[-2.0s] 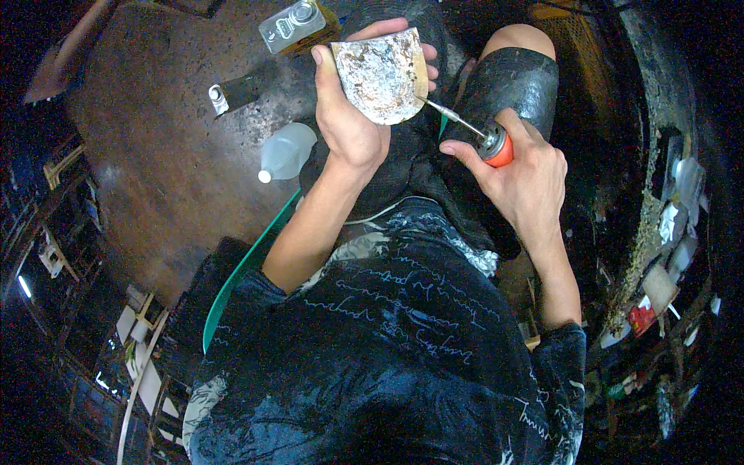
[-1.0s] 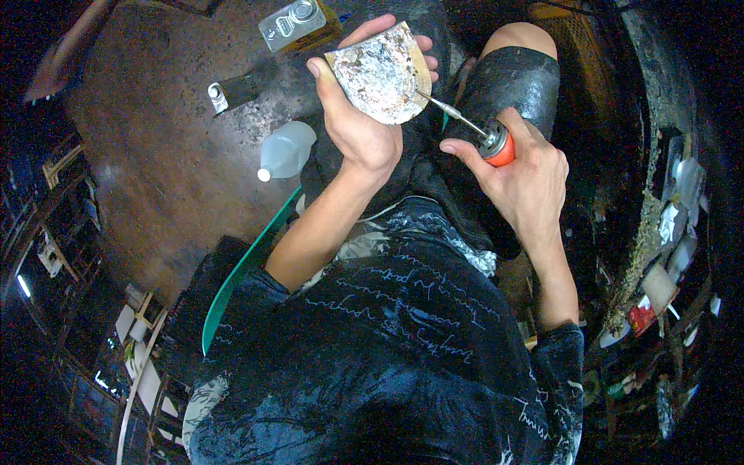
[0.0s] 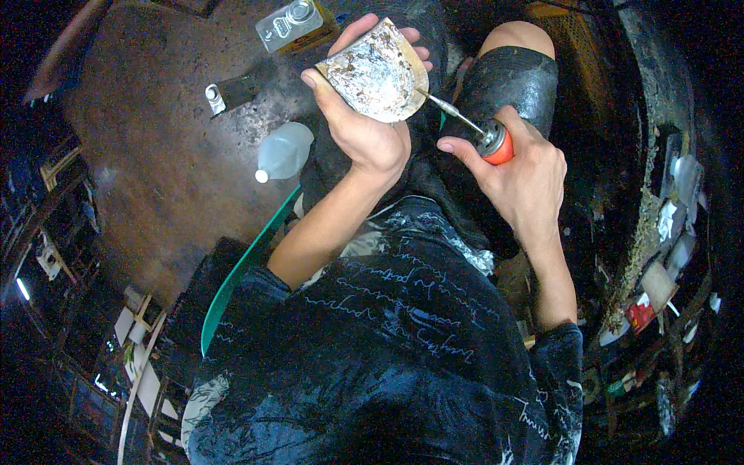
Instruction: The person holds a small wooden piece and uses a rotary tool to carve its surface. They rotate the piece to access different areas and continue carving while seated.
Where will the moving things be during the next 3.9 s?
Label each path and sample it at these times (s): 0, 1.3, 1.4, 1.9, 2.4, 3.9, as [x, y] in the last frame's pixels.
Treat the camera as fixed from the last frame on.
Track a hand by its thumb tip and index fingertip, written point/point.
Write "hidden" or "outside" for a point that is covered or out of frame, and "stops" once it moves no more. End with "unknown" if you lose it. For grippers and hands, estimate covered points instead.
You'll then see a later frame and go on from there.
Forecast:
rounded wooden heel piece: [377, 72] [378, 68] [381, 61] [385, 93] [372, 63] [391, 91]
orange rotary tool: [494, 143] [489, 149] [503, 141] [519, 142] [518, 153] [502, 145]
left hand: [289, 78]/[367, 19] [293, 71]/[370, 14] [297, 63]/[367, 8] [385, 143]/[365, 44] [304, 94]/[329, 16] [342, 41]/[420, 53]
right hand: [440, 147]/[497, 126] [444, 153]/[498, 136] [451, 147]/[503, 134] [468, 138]/[514, 139] [470, 150]/[511, 141] [452, 149]/[502, 123]

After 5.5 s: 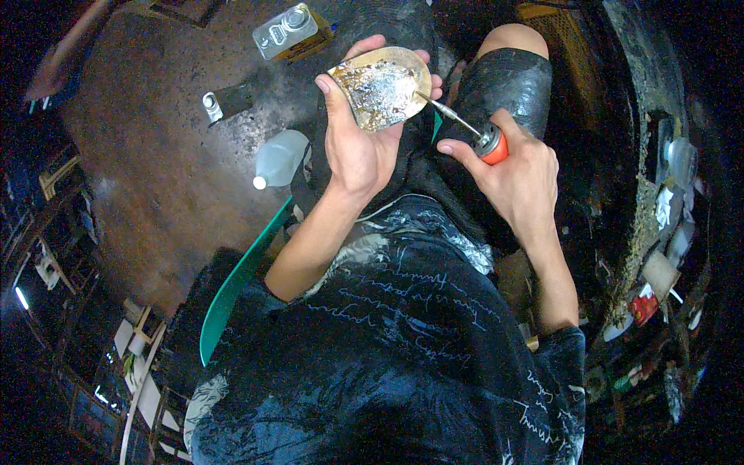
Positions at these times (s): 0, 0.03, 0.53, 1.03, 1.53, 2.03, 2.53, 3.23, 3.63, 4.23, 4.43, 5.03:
rounded wooden heel piece: [381, 87] [381, 87] [383, 85] [384, 82] [384, 80] [386, 78] [395, 72] [362, 74] [392, 83] [387, 75] [390, 77] [394, 75]
orange rotary tool: [491, 144] [491, 145] [490, 144] [487, 146] [479, 149] [481, 147] [493, 148] [515, 142] [520, 143] [499, 142] [497, 138] [479, 149]
left hand: [307, 74]/[380, 38] [307, 75]/[379, 38] [308, 88]/[368, 37] [306, 92]/[362, 37] [308, 91]/[361, 36] [311, 89]/[363, 32] [321, 84]/[372, 30] [359, 120]/[352, 16] [316, 62]/[350, 21] [316, 46]/[386, 21] [319, 50]/[386, 27] [324, 50]/[387, 23]
right hand: [441, 148]/[493, 124] [440, 149]/[493, 124] [438, 146]/[491, 130] [435, 147]/[492, 136] [429, 153]/[485, 132] [434, 149]/[489, 139] [439, 151]/[487, 140] [465, 144]/[503, 141] [471, 143]/[505, 134] [448, 138]/[499, 138] [444, 132]/[498, 133] [431, 151]/[486, 140]

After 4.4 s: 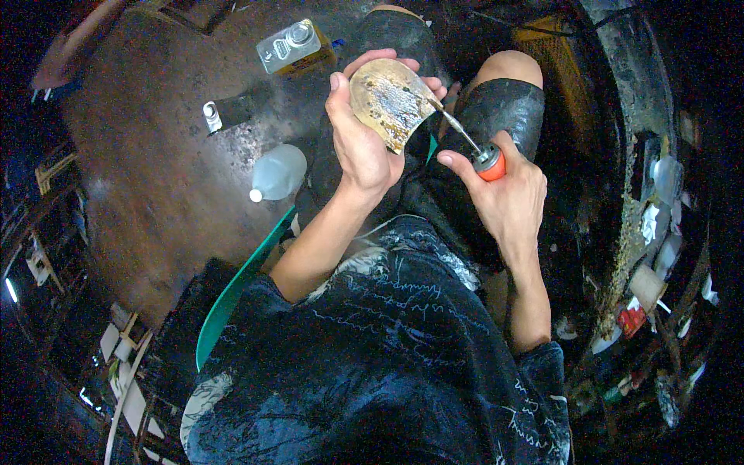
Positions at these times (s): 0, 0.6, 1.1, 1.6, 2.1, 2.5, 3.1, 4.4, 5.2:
rounded wooden heel piece: [391, 102] [395, 100] [394, 102] [396, 105] [398, 104] [393, 100] [394, 102] [403, 116] [404, 119]
orange rotary tool: [488, 162] [471, 172] [480, 163] [479, 158] [468, 165] [467, 177] [470, 172] [481, 166] [483, 165]
left hand: [326, 72]/[390, 53] [331, 73]/[391, 49] [331, 76]/[390, 51] [334, 77]/[395, 55] [337, 75]/[397, 53] [328, 75]/[388, 49] [321, 80]/[387, 50] [378, 54]/[440, 80] [389, 59]/[450, 89]
right hand: [439, 156]/[489, 156] [426, 173]/[478, 163] [430, 163]/[481, 152] [429, 154]/[481, 152] [423, 167]/[472, 151] [421, 182]/[470, 153] [423, 177]/[473, 151] [434, 171]/[481, 152] [432, 172]/[480, 155]

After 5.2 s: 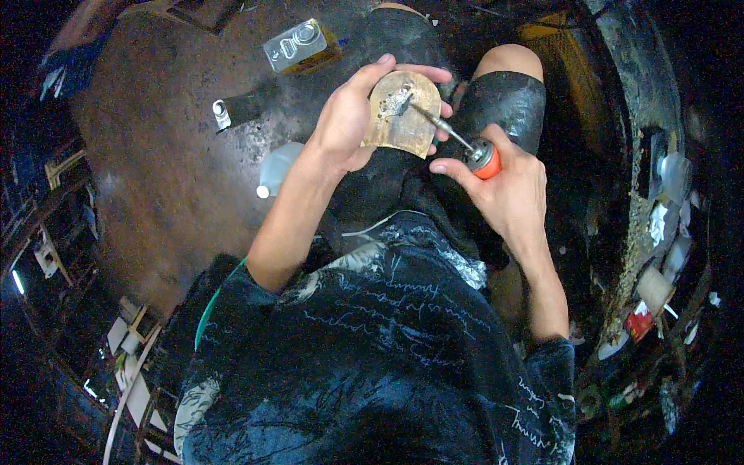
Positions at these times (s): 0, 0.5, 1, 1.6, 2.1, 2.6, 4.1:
rounded wooden heel piece: [402, 113] [410, 119] [410, 117] [417, 118] [421, 117] [420, 123] [501, 94]
orange rotary tool: [484, 159] [478, 154] [488, 156] [473, 158] [474, 159] [486, 148] [564, 177]
left hand: [386, 54]/[448, 83] [399, 59]/[454, 88] [395, 55]/[451, 80] [404, 61]/[458, 84] [391, 47]/[460, 82] [387, 50]/[458, 81] [472, 12]/[528, 60]
right hand: [431, 166]/[481, 150] [429, 164]/[480, 152] [436, 162]/[482, 143] [426, 170]/[474, 153] [427, 171]/[477, 154] [434, 150]/[484, 149] [557, 159]/[548, 132]

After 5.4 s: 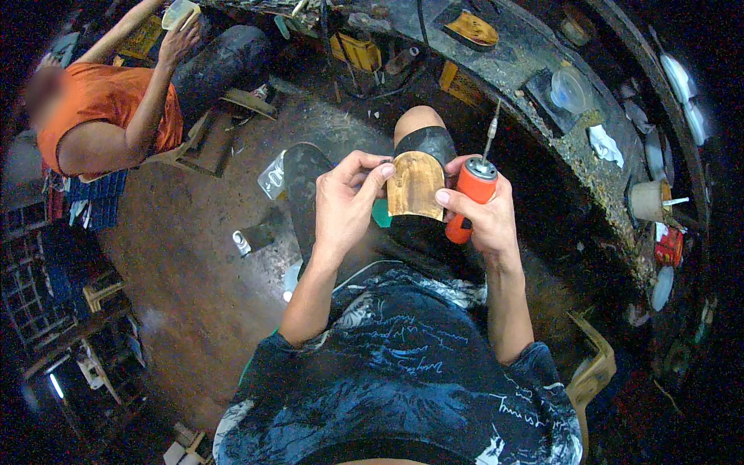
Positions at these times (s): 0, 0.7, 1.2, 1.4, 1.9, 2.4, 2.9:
rounded wooden heel piece: [415, 186] [401, 165] [463, 63] [502, 36] [529, 47] stops
orange rotary tool: [474, 186] [463, 169] [445, 173] [443, 176] [443, 167] [443, 158] [442, 169]
left hand: [386, 167]/[387, 165] [353, 124]/[380, 121] [456, 5]/[472, 28] outside/[498, 8] [579, 210]/[610, 163] [568, 201]/[595, 180] [584, 189]/[615, 175]
right hand: [437, 195]/[450, 172] [427, 174]/[440, 156] [419, 186]/[448, 168] [419, 186]/[444, 169] [414, 162]/[430, 154] [448, 154]/[435, 152] [436, 160]/[431, 164]

